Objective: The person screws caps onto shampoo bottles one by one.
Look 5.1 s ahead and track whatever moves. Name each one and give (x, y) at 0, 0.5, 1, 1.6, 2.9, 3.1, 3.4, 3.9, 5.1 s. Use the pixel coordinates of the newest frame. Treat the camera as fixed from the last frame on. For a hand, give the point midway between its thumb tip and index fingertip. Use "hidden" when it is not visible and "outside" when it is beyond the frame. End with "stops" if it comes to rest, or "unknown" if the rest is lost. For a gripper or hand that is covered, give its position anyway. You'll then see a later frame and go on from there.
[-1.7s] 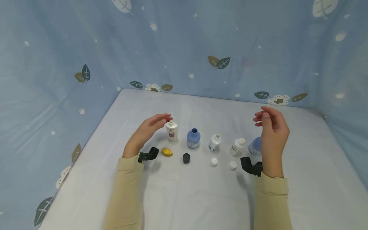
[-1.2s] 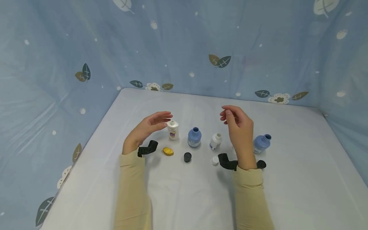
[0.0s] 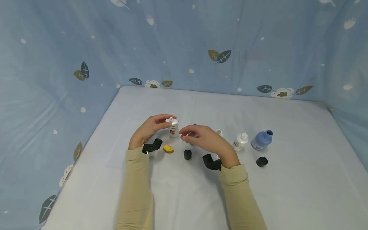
yellow oval cap: (168, 149) (168, 149) (167, 149) (167, 149) (172, 138) (174, 131) (174, 115) (171, 117) (170, 119)
right hand: (179, 137) (170, 145) (164, 151) (163, 153) (167, 138) (169, 131) (169, 116) (166, 118) (167, 121)

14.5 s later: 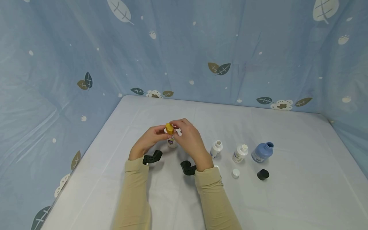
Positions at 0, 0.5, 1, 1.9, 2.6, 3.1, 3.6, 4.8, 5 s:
black round cap: hidden hidden hidden hidden (186, 166) (186, 166) (186, 166) (192, 161) (196, 157)
left hand: (171, 132) (170, 132) (171, 133) (171, 133) (159, 112) (162, 108) (195, 124) (201, 136) (200, 138)
right hand: (170, 128) (167, 128) (169, 129) (172, 127) (182, 117) (192, 131) (190, 154) (188, 162) (192, 156)

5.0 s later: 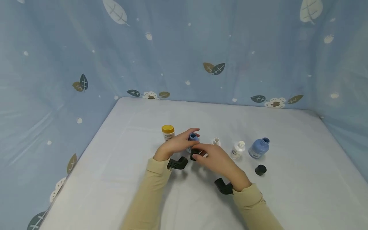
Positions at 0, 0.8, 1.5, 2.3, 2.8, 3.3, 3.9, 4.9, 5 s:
black round cap: (195, 154) (195, 132) (192, 135) stops
right hand: (191, 154) (194, 130) (190, 136) stops

